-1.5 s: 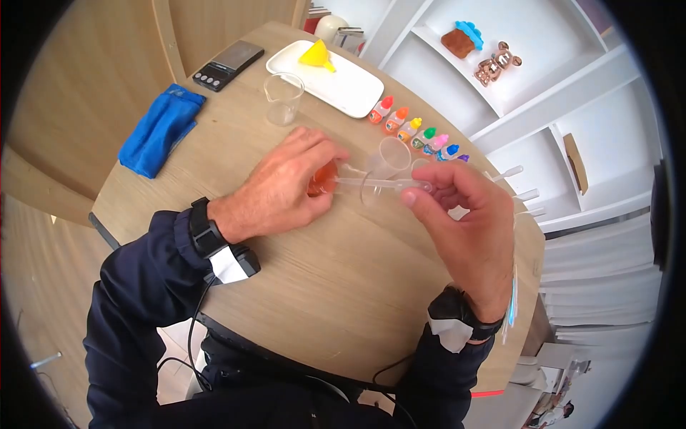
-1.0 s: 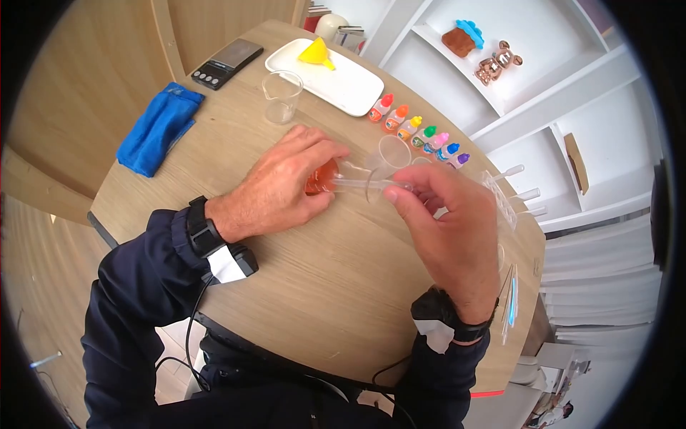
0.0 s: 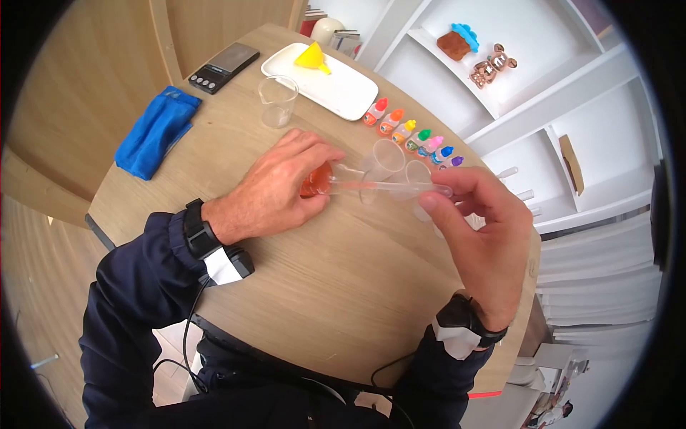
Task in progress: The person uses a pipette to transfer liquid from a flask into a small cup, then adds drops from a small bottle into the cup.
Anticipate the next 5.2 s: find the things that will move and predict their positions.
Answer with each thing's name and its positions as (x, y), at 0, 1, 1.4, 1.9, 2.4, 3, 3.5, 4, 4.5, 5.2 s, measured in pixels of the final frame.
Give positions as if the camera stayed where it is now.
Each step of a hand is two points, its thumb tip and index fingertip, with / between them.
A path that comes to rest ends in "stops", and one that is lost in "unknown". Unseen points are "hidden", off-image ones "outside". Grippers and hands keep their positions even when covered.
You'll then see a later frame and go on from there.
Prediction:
clear plastic pipette: (391, 188) (434, 163) (444, 164) (411, 187) (351, 183) (351, 185) (353, 186) (438, 194) (466, 183) (469, 187)
right hand: (426, 198)/(436, 176) (467, 169)/(470, 166) (480, 174)/(484, 169) (432, 196)/(441, 179) (369, 196)/(373, 176) (372, 196)/(377, 184) (370, 197)/(375, 179) (460, 205)/(470, 183) (485, 185)/(487, 183) (490, 190)/(494, 183)

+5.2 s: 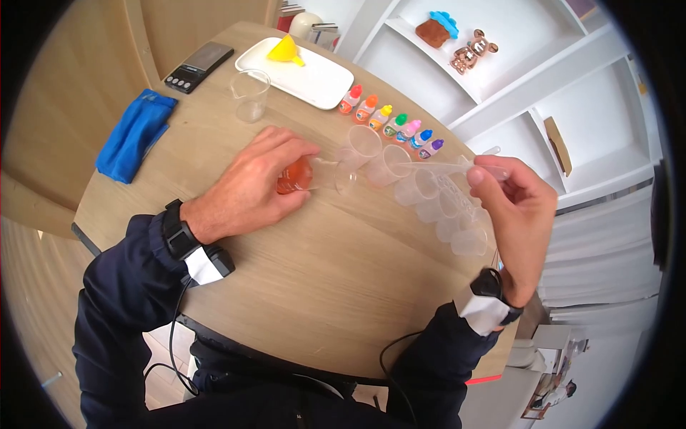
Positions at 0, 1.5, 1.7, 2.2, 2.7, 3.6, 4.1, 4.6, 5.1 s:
glass conical flask: (309, 174) (308, 175) (308, 175) (308, 174) (310, 174) (309, 175) (316, 192) stops
clear plastic pipette: (448, 167) (337, 174) (338, 173) (434, 181) (472, 189) (468, 193) (359, 197) (344, 198) (428, 214)
left hand: (296, 190)/(313, 152) (297, 193)/(317, 150) (297, 194)/(316, 150) (297, 192)/(317, 151) (299, 192)/(321, 151) (297, 191)/(315, 152) (305, 207)/(327, 169) stops
right hand: (470, 169)/(474, 163) (363, 178)/(370, 173) (362, 180)/(370, 167) (468, 194)/(474, 178) (497, 188)/(496, 193) (489, 202)/(494, 191) (383, 204)/(391, 191) (366, 203)/(375, 189) (459, 226)/(467, 209)

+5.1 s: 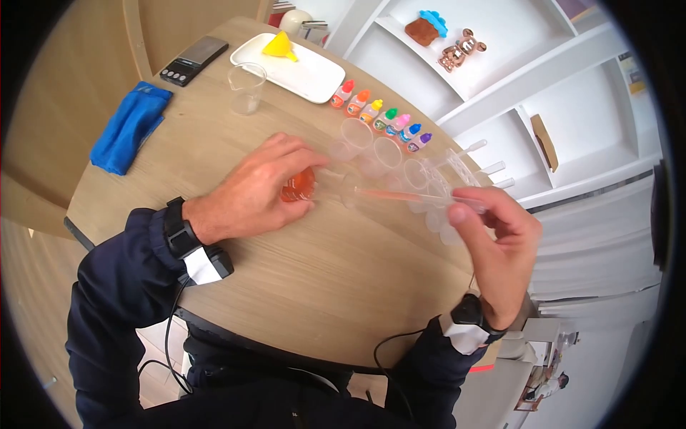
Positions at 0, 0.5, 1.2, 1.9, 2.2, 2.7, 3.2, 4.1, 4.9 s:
glass conical flask: (313, 184) (313, 183) (313, 184) (318, 199) (318, 198) (319, 196) (322, 196) (319, 199) (324, 210)
clear plastic pipette: (420, 198) (481, 206) (484, 207) (357, 214) (353, 213) (441, 229) (497, 237) (456, 251) (356, 227)
left hand: (303, 200)/(325, 162) (302, 200)/(327, 162) (302, 201)/(324, 163) (307, 211)/(331, 175) (306, 211)/(331, 174) (307, 213)/(332, 175) (305, 215)/(332, 176) (306, 211)/(331, 176) (307, 219)/(336, 186)
right hand: (449, 209)/(457, 194) (503, 213)/(502, 211) (505, 217)/(506, 214) (376, 228)/(385, 220) (372, 225)/(383, 213) (464, 247)/(474, 233) (513, 248)/(513, 245) (483, 274)/(492, 261) (374, 240)/(383, 230)

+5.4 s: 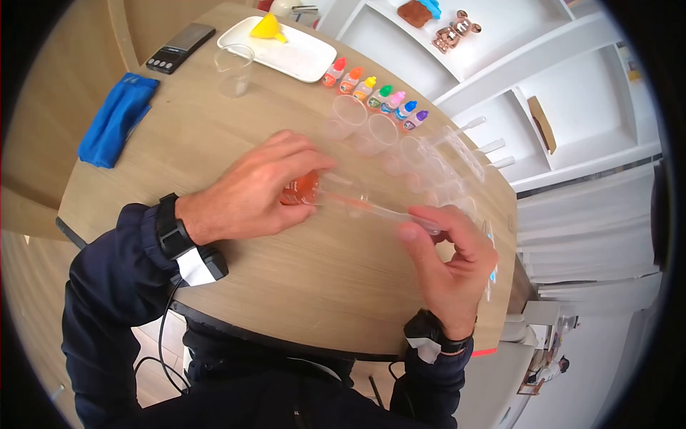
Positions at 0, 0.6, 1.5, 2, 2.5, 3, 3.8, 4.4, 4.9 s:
glass conical flask: (317, 190) (319, 187) (365, 198) (406, 225) (402, 227) stops
clear plastic pipette: (378, 211) (504, 236) (511, 256) (482, 252) (438, 236) (439, 234) (506, 237) (508, 246) (461, 247)
left hand: (303, 203)/(333, 163) (300, 207)/(331, 165) (352, 220)/(375, 183) (393, 236)/(420, 207) (387, 238)/(420, 204) stops
right hand: (400, 228)/(413, 209) (527, 256)/(523, 254) (531, 272)/(529, 268) (497, 261)/(501, 255) (455, 242)/(456, 239) (455, 244)/(460, 236) (521, 248)/(516, 248) (527, 262)/(523, 260) (478, 257)/(483, 252)

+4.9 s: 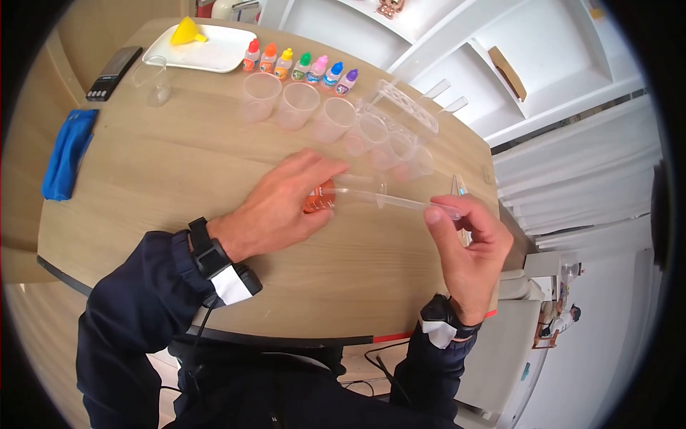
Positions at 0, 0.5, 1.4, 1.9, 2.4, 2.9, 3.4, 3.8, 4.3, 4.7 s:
glass conical flask: (334, 192) (333, 194) (335, 191) (333, 191) (326, 183) stops
clear plastic pipette: (404, 203) (370, 196) (468, 179) (447, 169) (411, 197) (360, 189) (376, 192) (467, 189) (414, 142) (451, 182)
left hand: (322, 209)/(346, 167) (322, 212)/(346, 167) (323, 209)/(343, 168) (321, 208)/(343, 165) (313, 198)/(335, 156) stops
right hand: (428, 211)/(434, 204) (393, 201)/(398, 196) (500, 188)/(493, 189) (471, 171)/(468, 174) (434, 204)/(440, 200) (382, 193)/(386, 188) (398, 198)/(404, 190) (492, 197)/(488, 193) (436, 146)/(437, 148) (486, 195)/(484, 195)

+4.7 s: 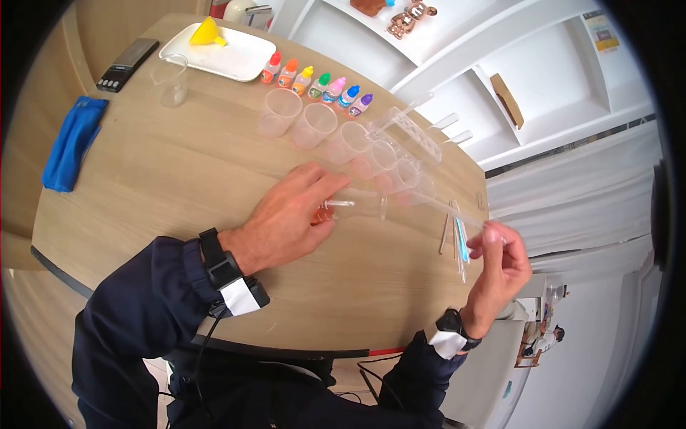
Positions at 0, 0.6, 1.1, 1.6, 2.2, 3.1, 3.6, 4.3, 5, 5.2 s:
glass conical flask: (336, 205) (336, 206) (336, 206) (336, 205) (308, 177) (261, 164) stops
clear plastic pipette: (454, 213) (375, 211) (371, 210) (375, 209) (447, 180) (408, 169) (301, 161) (301, 162) (383, 124) (369, 121)
left hand: (325, 218)/(346, 179) (326, 220)/(346, 183) (326, 219)/(347, 183) (326, 220)/(349, 180) (296, 193)/(320, 152) (249, 181)/(270, 134) (249, 180)/(271, 135) (249, 181)/(271, 133) (248, 180)/(269, 136) (248, 180)/(267, 138)
right hand: (486, 227)/(483, 226) (394, 217)/(400, 213) (391, 215)/(397, 211) (394, 216)/(399, 210) (473, 190)/(470, 186) (436, 176)/(438, 170) (324, 164)/(331, 155) (322, 167)/(329, 155) (405, 124)/(406, 125) (389, 120)/(390, 122)

